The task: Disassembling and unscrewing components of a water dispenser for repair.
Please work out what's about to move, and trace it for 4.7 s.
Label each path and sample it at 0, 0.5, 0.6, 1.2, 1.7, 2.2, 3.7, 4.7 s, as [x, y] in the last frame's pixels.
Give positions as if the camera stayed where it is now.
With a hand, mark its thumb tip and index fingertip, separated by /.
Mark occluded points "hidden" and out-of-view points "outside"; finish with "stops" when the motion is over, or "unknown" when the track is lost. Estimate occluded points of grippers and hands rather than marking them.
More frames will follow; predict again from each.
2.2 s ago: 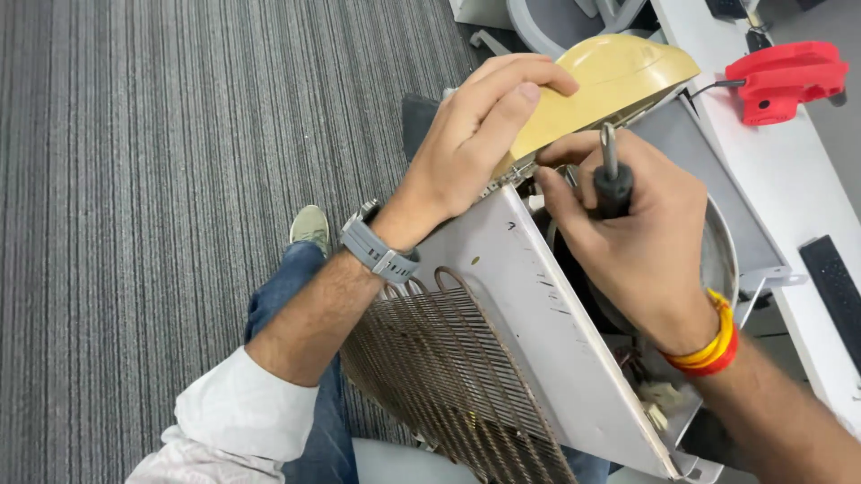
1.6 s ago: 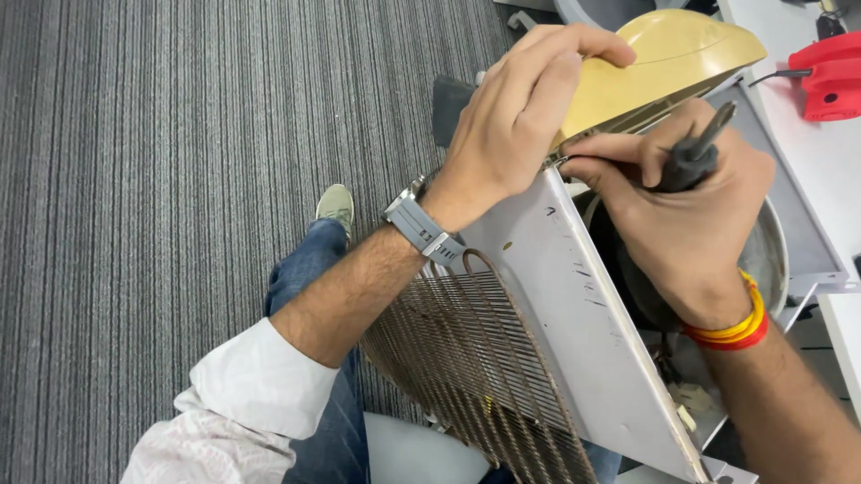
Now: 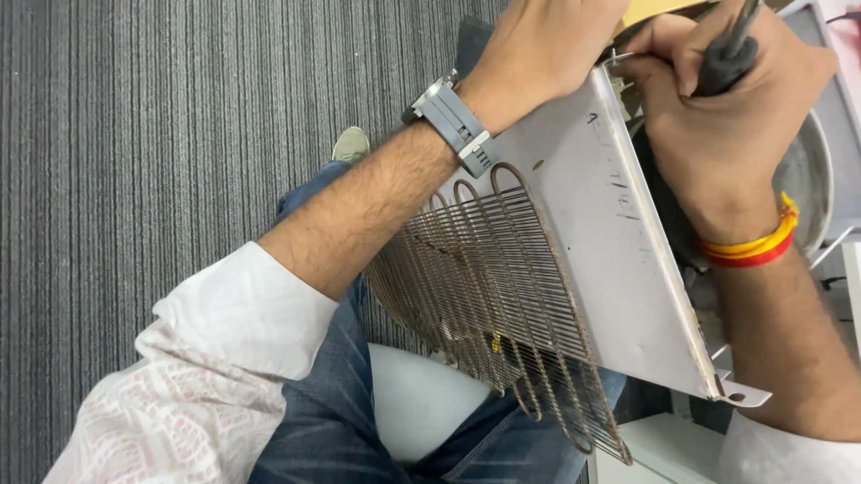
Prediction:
black-handled screwdriver: [729, 54] [769, 46] [766, 51] [748, 52] [790, 77] [832, 75] [809, 85] [798, 89]
yellow plastic dispenser panel: [646, 11] [629, 7] [626, 6] [606, 1] outside outside outside outside
right hand: [655, 67]/[687, 92] [673, 58]/[711, 70] [662, 59]/[705, 72] [658, 56]/[716, 73] [750, 89]/[806, 74] [767, 91]/[796, 83] [709, 91]/[767, 120] [698, 97]/[751, 125]

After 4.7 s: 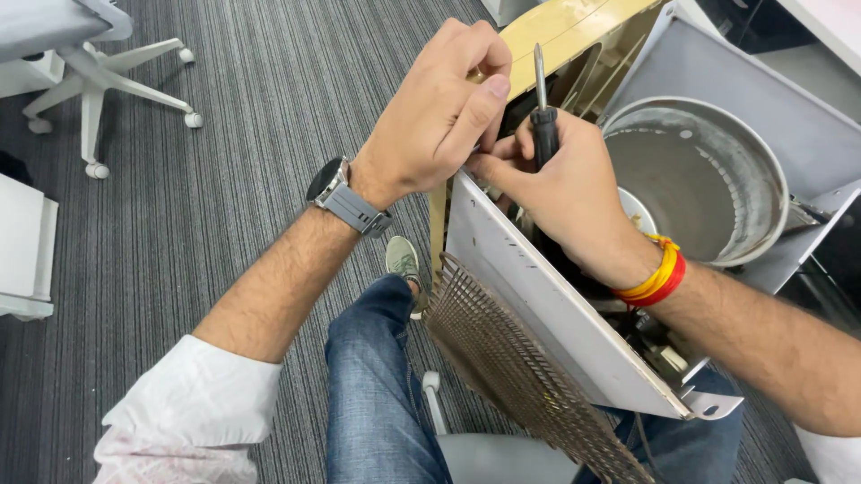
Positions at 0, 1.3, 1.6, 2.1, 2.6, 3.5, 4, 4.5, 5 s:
black-handled screwdriver: [543, 121] [546, 130] [543, 136] [516, 140] [515, 120] [496, 124] [558, 161] [471, 186] [454, 185]
yellow plastic dispenser panel: [554, 38] [524, 83] [529, 84] [520, 71] [511, 60] [469, 87] [458, 75] [450, 78] [436, 74]
left hand: [503, 91]/[473, 145] [482, 50]/[483, 71] [497, 64]/[507, 82] [489, 72]/[497, 56] [498, 72]/[517, 81] [476, 143]/[502, 43] [458, 140]/[481, 41] [446, 141]/[471, 43] [440, 140]/[466, 38]
right hand: [478, 166]/[529, 163] [481, 161]/[524, 165] [476, 166]/[521, 165] [457, 177]/[494, 166] [456, 161]/[501, 156] [441, 151]/[476, 146] [562, 162]/[562, 157] [476, 202]/[482, 170] [470, 210]/[469, 170]

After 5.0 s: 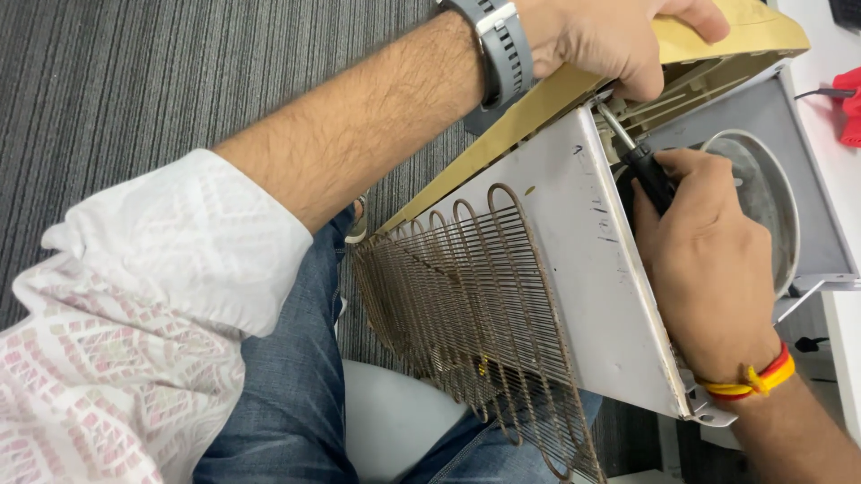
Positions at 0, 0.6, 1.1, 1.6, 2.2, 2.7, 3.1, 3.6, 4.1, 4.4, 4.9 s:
black-handled screwdriver: [640, 161] [642, 171] [632, 166] [642, 165] [623, 165] [623, 172] [611, 170] [612, 168] [604, 165] [598, 168] [594, 161]
yellow plastic dispenser panel: [689, 40] [711, 53] [714, 48] [717, 64] [699, 68] [690, 73] [698, 69] [686, 66] [667, 65] [661, 58] [653, 65]
left hand: [632, 107]/[727, 29] [641, 115]/[730, 38] [731, 22]/[714, 50] [740, 30]/[719, 56] [727, 38]/[703, 62] [722, 28]/[698, 76] [724, 25]/[694, 79] [690, 21]/[672, 63] [681, 27]/[664, 63] [677, 11]/[657, 48] [675, 15]/[639, 58]
right hand: [631, 195]/[677, 158] [625, 186]/[637, 184] [620, 178]/[616, 173] [662, 142]/[618, 173] [633, 154]/[642, 175] [615, 187]/[645, 177] [618, 181]/[616, 190] [624, 161]/[625, 168] [598, 165]/[624, 168] [614, 155]/[592, 193] [608, 163]/[615, 177]

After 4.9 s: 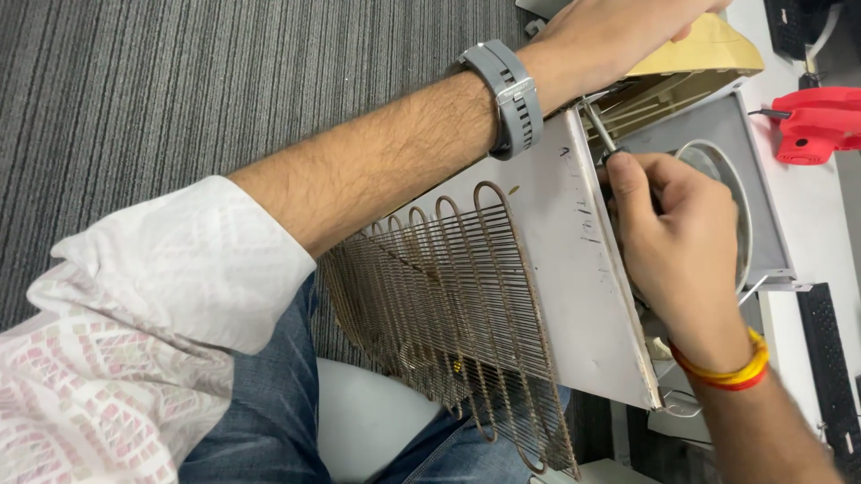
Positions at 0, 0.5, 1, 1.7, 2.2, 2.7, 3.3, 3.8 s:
black-handled screwdriver: [612, 156] [627, 177] [672, 284] [672, 296] [669, 300] [654, 342] [664, 342] [656, 350]
yellow plastic dispenser panel: [683, 56] [683, 71] [566, 154] [633, 201] [626, 202] [594, 199] [584, 201] [659, 228]
left hand: [719, 4]/[668, 46] [717, 3]/[698, 39] [747, 131]/[751, 114] [593, 201]/[650, 177] [596, 195]/[641, 195] [588, 215]/[624, 211] [576, 231]/[625, 202] unknown
right hand: [628, 160]/[630, 175] [627, 200]/[642, 183] [694, 281]/[666, 309] [678, 303]/[688, 312] [663, 305]/[664, 316] [670, 337]/[635, 347] [689, 321]/[645, 330] [633, 367]/[650, 321]

